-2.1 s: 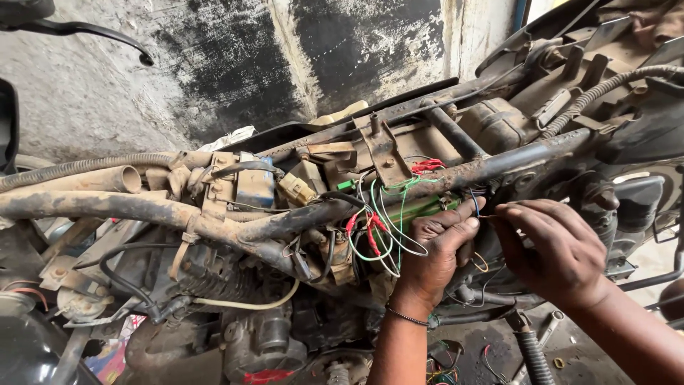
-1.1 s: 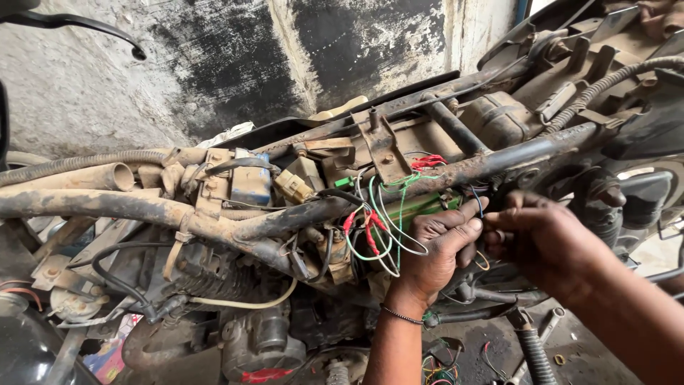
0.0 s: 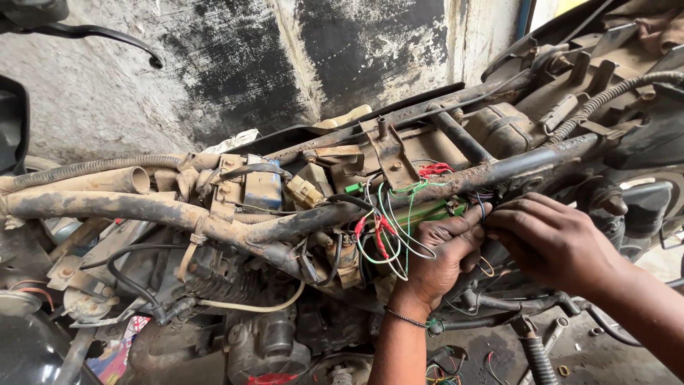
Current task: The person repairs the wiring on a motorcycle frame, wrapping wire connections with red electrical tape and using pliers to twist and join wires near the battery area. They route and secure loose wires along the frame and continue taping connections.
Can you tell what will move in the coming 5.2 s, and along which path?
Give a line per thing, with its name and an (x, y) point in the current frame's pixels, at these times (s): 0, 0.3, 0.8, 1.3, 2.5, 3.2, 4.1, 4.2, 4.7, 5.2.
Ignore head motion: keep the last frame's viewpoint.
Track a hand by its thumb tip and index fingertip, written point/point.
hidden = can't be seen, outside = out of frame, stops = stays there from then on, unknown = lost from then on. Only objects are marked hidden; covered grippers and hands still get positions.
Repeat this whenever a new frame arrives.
thin black-and-white spliced wires: (483, 217) (484, 216) (484, 214) (485, 214) (505, 210) (468, 196) (446, 209) (445, 208) (461, 212) (469, 209)
left hand: (481, 230)/(491, 209) (480, 231)/(493, 210) (480, 232)/(491, 206) (478, 233)/(489, 209) (529, 198)/(493, 213) (466, 199)/(472, 220) (439, 212)/(456, 224) (438, 212)/(455, 225) (460, 215)/(471, 225) (472, 215)/(481, 221)
right hand: (498, 234)/(495, 215) (506, 240)/(495, 222) (498, 211)/(491, 227) (507, 238)/(495, 212) (544, 315)/(550, 320) (564, 349)/(580, 365) outside outside unknown

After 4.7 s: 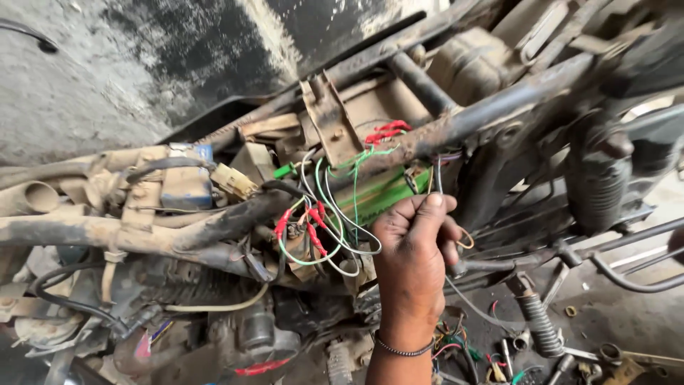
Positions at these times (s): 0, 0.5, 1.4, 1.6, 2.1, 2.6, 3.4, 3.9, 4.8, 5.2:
red electrical tape roll: hidden hidden (486, 218) (483, 223) (498, 208) (465, 193) (472, 197) (436, 177) (417, 192) (461, 192)
left hand: (437, 196)/(453, 206) (452, 194)/(465, 200) (467, 213)/(445, 178) (460, 214)/(443, 178) (448, 197)/(440, 191) (454, 198)/(460, 202) (438, 200)/(442, 196) (474, 192)/(470, 210) (442, 200)/(450, 213) (424, 205)/(428, 219)

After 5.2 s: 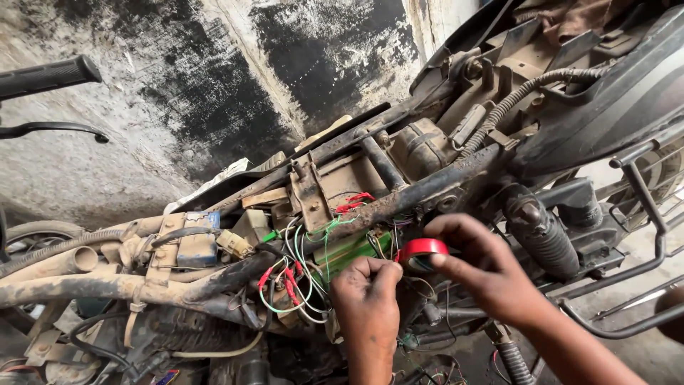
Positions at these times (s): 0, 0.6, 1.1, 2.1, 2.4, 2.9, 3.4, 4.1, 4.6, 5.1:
red electrical tape roll: (423, 253) (381, 254) (393, 256) (389, 267) (380, 255) (402, 274) (377, 264) (404, 279) (379, 264) (406, 283)
thin black-and-white spliced wires: (398, 252) hidden hidden (389, 233) (393, 235) hidden hidden hidden hidden hidden
left hand: (392, 264)/(396, 276) (415, 261)/(412, 278) (399, 261)/(400, 263) (390, 260)/(381, 253) (387, 259)/(355, 257) (398, 278)/(394, 253) (382, 264)/(361, 258) (405, 282)/(404, 262) (390, 268)/(368, 259) (391, 282)/(377, 258)
right hand: (435, 261)/(430, 235) (422, 251)/(417, 214) (409, 260)/(395, 238) (409, 252)/(401, 235) (411, 255)/(404, 245) (412, 268)/(400, 251) (409, 260)/(403, 244) (411, 271)/(400, 252) (406, 264)/(405, 250) (414, 266)/(399, 258)

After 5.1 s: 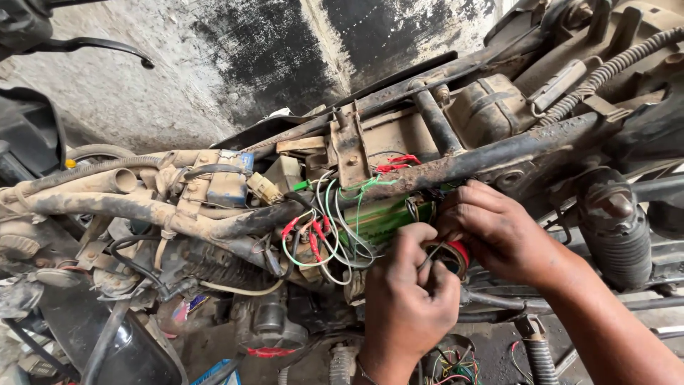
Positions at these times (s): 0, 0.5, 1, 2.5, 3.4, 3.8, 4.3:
red electrical tape roll: (448, 258) (423, 232) (436, 241) (455, 260) (468, 257) (469, 251) hidden
thin black-and-white spliced wires: hidden hidden (435, 215) (433, 215) (437, 221) (458, 231) (463, 229)
left hand: (431, 254)/(420, 225) (427, 236)/(425, 242) (440, 246)/(429, 255) (431, 249)/(433, 221) (462, 251)/(434, 256) (451, 249)/(446, 232) (474, 234)/(467, 243)
right hand: (459, 241)/(444, 230) (453, 229)/(449, 210) (464, 242)/(432, 224) (457, 232)/(454, 220) (463, 253)/(442, 237) (466, 262)/(464, 236) (469, 267)/(472, 230)

